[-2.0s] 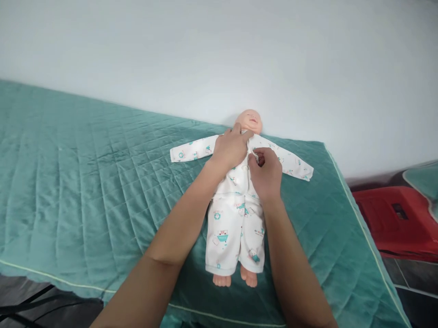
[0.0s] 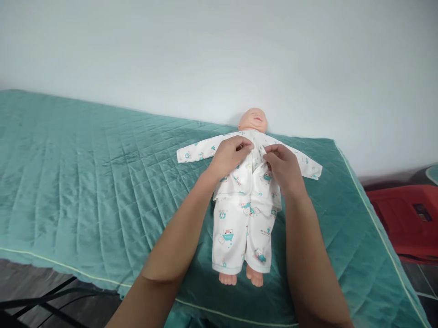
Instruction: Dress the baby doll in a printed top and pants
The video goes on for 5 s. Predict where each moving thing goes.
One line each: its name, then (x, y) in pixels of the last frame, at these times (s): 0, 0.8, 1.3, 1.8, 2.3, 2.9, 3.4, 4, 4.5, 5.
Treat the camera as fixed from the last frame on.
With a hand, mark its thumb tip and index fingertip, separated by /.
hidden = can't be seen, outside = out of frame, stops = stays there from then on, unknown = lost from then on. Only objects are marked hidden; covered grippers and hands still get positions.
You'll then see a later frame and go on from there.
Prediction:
left hand: (251, 148)/(253, 149) (255, 151)/(253, 150) (257, 152)/(256, 146) (254, 153)/(255, 145) (249, 155)/(255, 144) (245, 154)/(252, 149) (249, 171)/(249, 174) (256, 172)/(253, 171) (256, 172)/(251, 165) (254, 173)/(251, 166)
right hand: (263, 157)/(263, 153) (254, 155)/(255, 151) (250, 162)/(255, 153) (249, 162)/(253, 150) (247, 163)/(252, 151) (252, 163)/(253, 151) (265, 174)/(273, 181) (254, 173)/(259, 173) (250, 177)/(253, 169) (247, 182)/(251, 167)

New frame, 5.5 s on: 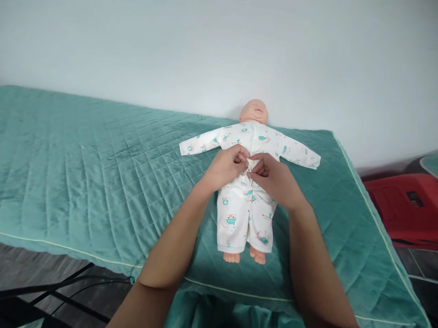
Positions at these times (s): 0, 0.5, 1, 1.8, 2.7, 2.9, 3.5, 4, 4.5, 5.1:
white printed baby pants: (245, 220) (245, 220) (245, 220) (245, 220) (245, 220) (245, 220) (250, 222) (256, 239) (257, 235) (266, 253)
left hand: (246, 166)/(249, 160) (246, 180)/(245, 173) (246, 181)/(249, 177) (235, 155)/(229, 160) (236, 169)/(224, 175) (232, 191)/(219, 198) (236, 257)/(232, 253) (228, 266)/(230, 267) (263, 249)/(261, 242) (256, 260)/(260, 258)
right hand: (250, 174)/(249, 162) (256, 186)/(259, 180) (268, 178)/(263, 177) (248, 184)/(240, 182) (264, 171)/(261, 175) (274, 183)/(272, 183) (248, 252)/(242, 249) (272, 259)/(268, 248) (275, 253)/(274, 256) (271, 266)/(274, 270)

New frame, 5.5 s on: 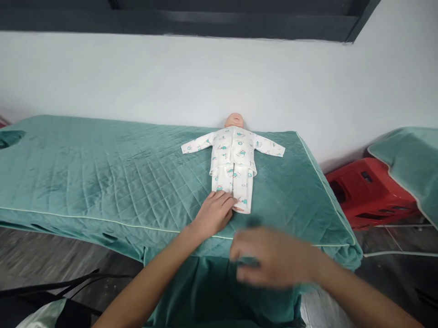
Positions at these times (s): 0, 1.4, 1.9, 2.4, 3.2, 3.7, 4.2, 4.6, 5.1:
cream baby garment with green print: (42, 316) hidden hidden (164, 180) (291, 172) (303, 187) stops

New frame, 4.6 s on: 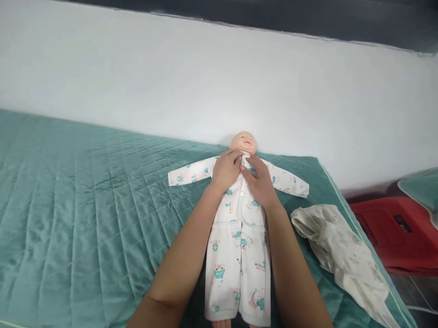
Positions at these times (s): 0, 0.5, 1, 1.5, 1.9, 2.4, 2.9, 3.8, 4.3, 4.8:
right hand: (241, 167)/(243, 160) (242, 167)/(243, 158) (242, 168)/(243, 158) (242, 168)/(242, 159) (242, 168)/(243, 161) (240, 170)/(241, 161) (249, 163)/(241, 161) stops

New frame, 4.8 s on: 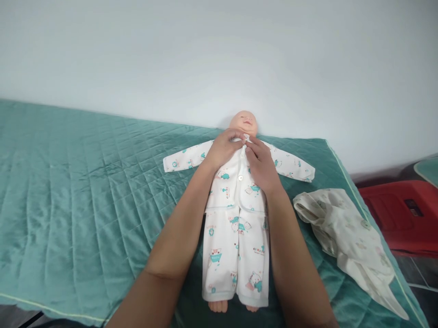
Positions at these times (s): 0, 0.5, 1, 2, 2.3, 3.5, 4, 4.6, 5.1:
left hand: (244, 142)/(246, 142) (246, 139)/(248, 144) (243, 150)/(245, 155) (243, 161)/(244, 159) (247, 160)/(242, 168) (241, 183)/(243, 180) (242, 181)/(242, 180) (238, 176)/(238, 177) (243, 183)/(240, 180)
right hand: (248, 149)/(240, 144) (249, 149)/(245, 137) (247, 161)/(246, 156) (251, 171)/(251, 160) (250, 171)/(252, 161) (243, 180)/(248, 159) (248, 175)/(250, 160) (259, 169)/(263, 172) (262, 166)/(266, 162)

